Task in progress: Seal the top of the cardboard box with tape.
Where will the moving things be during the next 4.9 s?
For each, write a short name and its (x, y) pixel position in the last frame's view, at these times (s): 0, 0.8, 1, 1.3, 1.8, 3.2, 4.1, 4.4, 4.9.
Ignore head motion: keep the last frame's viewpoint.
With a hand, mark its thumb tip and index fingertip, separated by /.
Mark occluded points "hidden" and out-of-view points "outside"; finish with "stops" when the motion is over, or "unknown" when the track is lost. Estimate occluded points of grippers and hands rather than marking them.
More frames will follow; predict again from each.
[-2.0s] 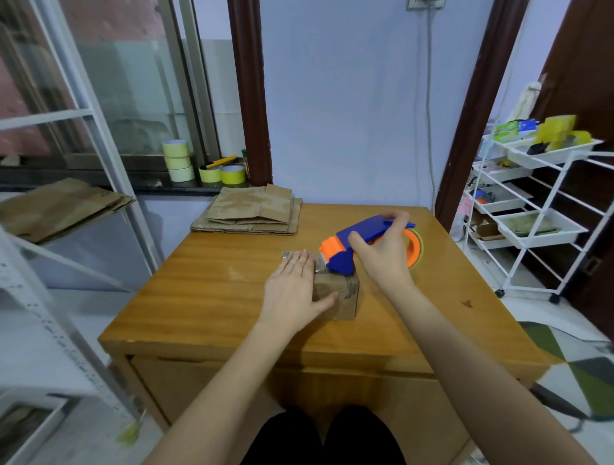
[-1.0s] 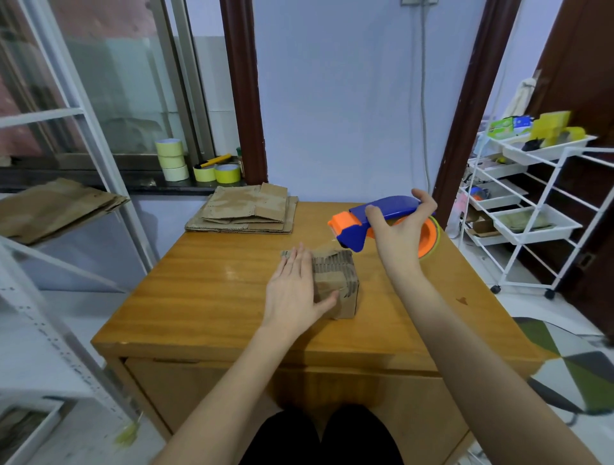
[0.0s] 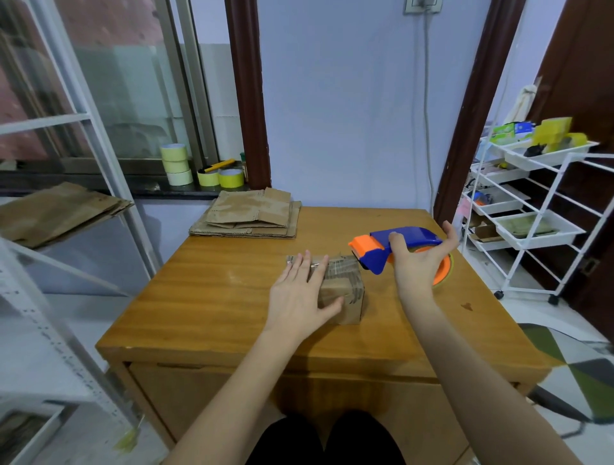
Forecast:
small cardboard box: (328, 288) (334, 293) (336, 294) (338, 293) (344, 295) (347, 301) (325, 291) stops
blue and orange tape dispenser: (401, 252) (410, 258) (416, 262) (419, 256) (423, 255) (428, 265) (402, 279) (402, 278) (421, 270)
left hand: (344, 295)/(323, 256) (332, 245)/(320, 260) (349, 252)/(340, 258) (362, 254)/(364, 260) (361, 254)/(362, 267) (360, 259)/(351, 263) (371, 296)/(351, 250) (370, 307)/(352, 250) (369, 303)/(349, 249)
right hand: (394, 232)/(442, 219) (399, 246)/(444, 231) (408, 248)/(450, 239) (414, 244)/(456, 237) (419, 243)/(461, 236) (423, 251)/(466, 243) (402, 262)/(434, 268) (403, 261)/(433, 269) (420, 249)/(450, 254)

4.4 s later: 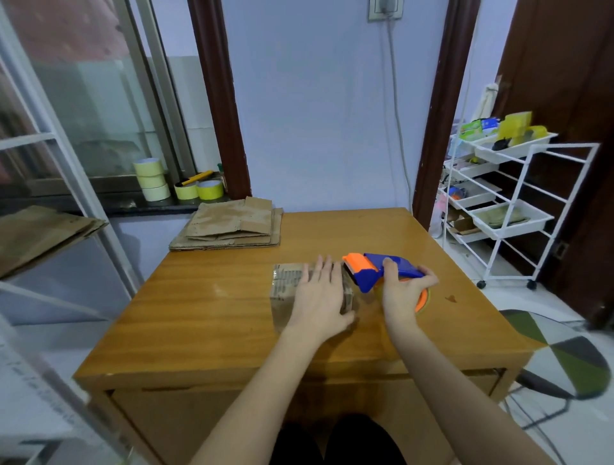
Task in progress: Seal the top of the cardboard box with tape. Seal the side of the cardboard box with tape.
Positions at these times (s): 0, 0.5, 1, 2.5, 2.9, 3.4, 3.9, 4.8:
blue and orange tape dispenser: (387, 276) (405, 266) (394, 253) (404, 241) (379, 247) (400, 268) (398, 285) (398, 284)
left hand: (358, 308)/(336, 252) (356, 304)/(333, 252) (354, 307)/(337, 253) (353, 312)/(351, 264) (354, 310)/(338, 252) (327, 276)/(337, 260) (306, 276)/(277, 258) (302, 279)/(274, 260)
right hand: (386, 259)/(416, 264) (402, 246)/(431, 249) (366, 251)/(394, 222) (388, 224)/(411, 189) (370, 264)/(394, 219) (399, 296)/(414, 252) (411, 292)/(417, 267) (348, 268)/(351, 274)

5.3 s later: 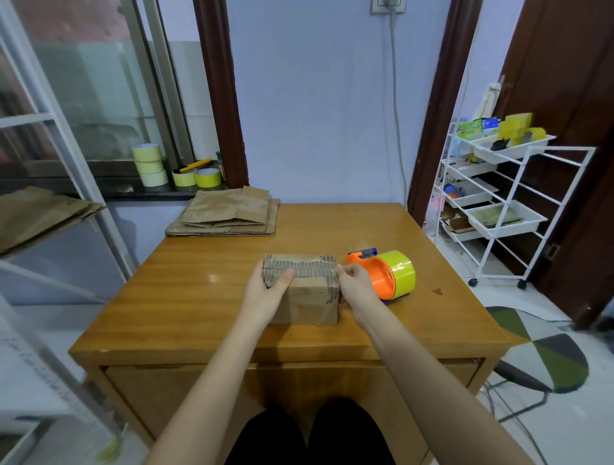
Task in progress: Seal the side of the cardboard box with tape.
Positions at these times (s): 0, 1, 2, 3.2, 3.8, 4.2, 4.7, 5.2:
small cardboard box: (301, 290) (301, 291) (297, 290) (304, 282) (304, 282) (305, 282) (307, 281) (317, 283)
left hand: (292, 269)/(270, 254) (291, 267)/(262, 257) (318, 285)/(308, 261) (310, 290)/(315, 264) (314, 287)/(314, 264) (317, 286)/(314, 263) (314, 287)/(310, 257) (337, 284)/(317, 254)
right hand: (337, 263)/(336, 269) (325, 272)/(341, 258) (329, 283)/(337, 282) (317, 292)/(315, 271) (318, 277)/(326, 261) (318, 275)/(313, 264) (342, 283)/(338, 273) (381, 297)/(409, 270)

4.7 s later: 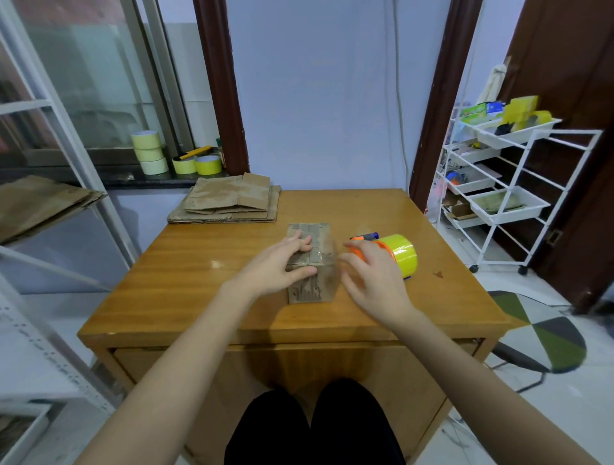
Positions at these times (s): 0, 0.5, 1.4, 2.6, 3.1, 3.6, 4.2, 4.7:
blue and orange tape dispenser: (388, 256) (384, 258) (431, 217) (375, 213) (361, 219) (364, 221) (363, 225) (368, 220)
left hand: (316, 270)/(312, 241) (339, 267)/(319, 238) (405, 207)/(415, 200) (313, 216)/(329, 228) (316, 226)/(323, 230) (304, 219)/(318, 235) (291, 204)/(302, 232) (300, 200)/(306, 227)
right hand: (344, 266)/(340, 256) (382, 280)/(410, 254) (450, 219)/(479, 171) (348, 224)/(388, 195) (341, 217)/(382, 196) (351, 213)/(387, 198) (348, 211)/(385, 198) (351, 209)/(393, 196)

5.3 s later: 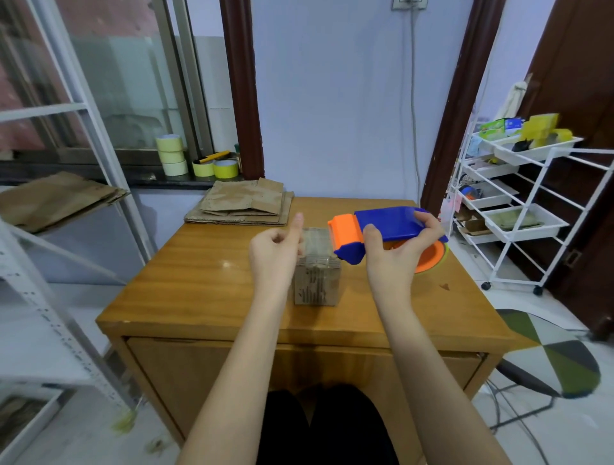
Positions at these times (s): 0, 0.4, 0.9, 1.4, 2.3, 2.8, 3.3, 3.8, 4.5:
blue and orange tape dispenser: (389, 236) (396, 241) (408, 249) (397, 250) (392, 256) (391, 256) (391, 258) (395, 260) (404, 254)
left hand: (297, 214)/(303, 244) (273, 233)/(272, 259) (282, 241)/(278, 261) (278, 249)/(275, 271) (277, 260)/(279, 259) (316, 283)/(287, 249) (313, 280)/(318, 255) (330, 267)/(326, 255) (331, 267)/(327, 252)
right hand: (365, 225)/(411, 211) (374, 232)/(413, 214) (370, 251)/(408, 229) (363, 255)/(396, 232) (364, 256)/(393, 237) (362, 255)/(391, 237) (362, 255)/(392, 238) (373, 254)/(402, 240) (380, 242)/(408, 230)

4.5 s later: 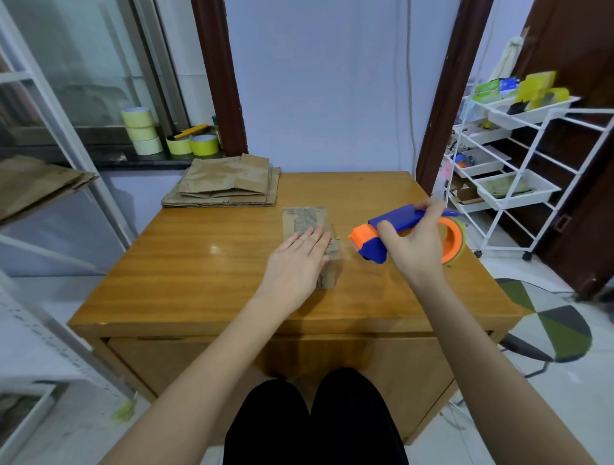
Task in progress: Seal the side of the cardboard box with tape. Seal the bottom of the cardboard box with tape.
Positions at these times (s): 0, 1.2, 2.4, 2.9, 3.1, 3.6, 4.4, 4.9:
blue and orange tape dispenser: (406, 234) (392, 220) (388, 228) (390, 261) stops
left hand: (326, 252)/(320, 234) (331, 253)/(327, 230) (331, 257)/(335, 218) (324, 256)/(328, 221) (324, 261)/(327, 226) (314, 279)/(320, 234) (290, 272)/(295, 246) (291, 264)/(294, 249)
right hand: (380, 222)/(410, 206) (359, 211)/(379, 195) (386, 257)/(393, 215) (399, 293)/(401, 259) (397, 281)/(403, 246) (320, 290)/(318, 245) (334, 269)/(325, 254) (328, 263)/(327, 256)

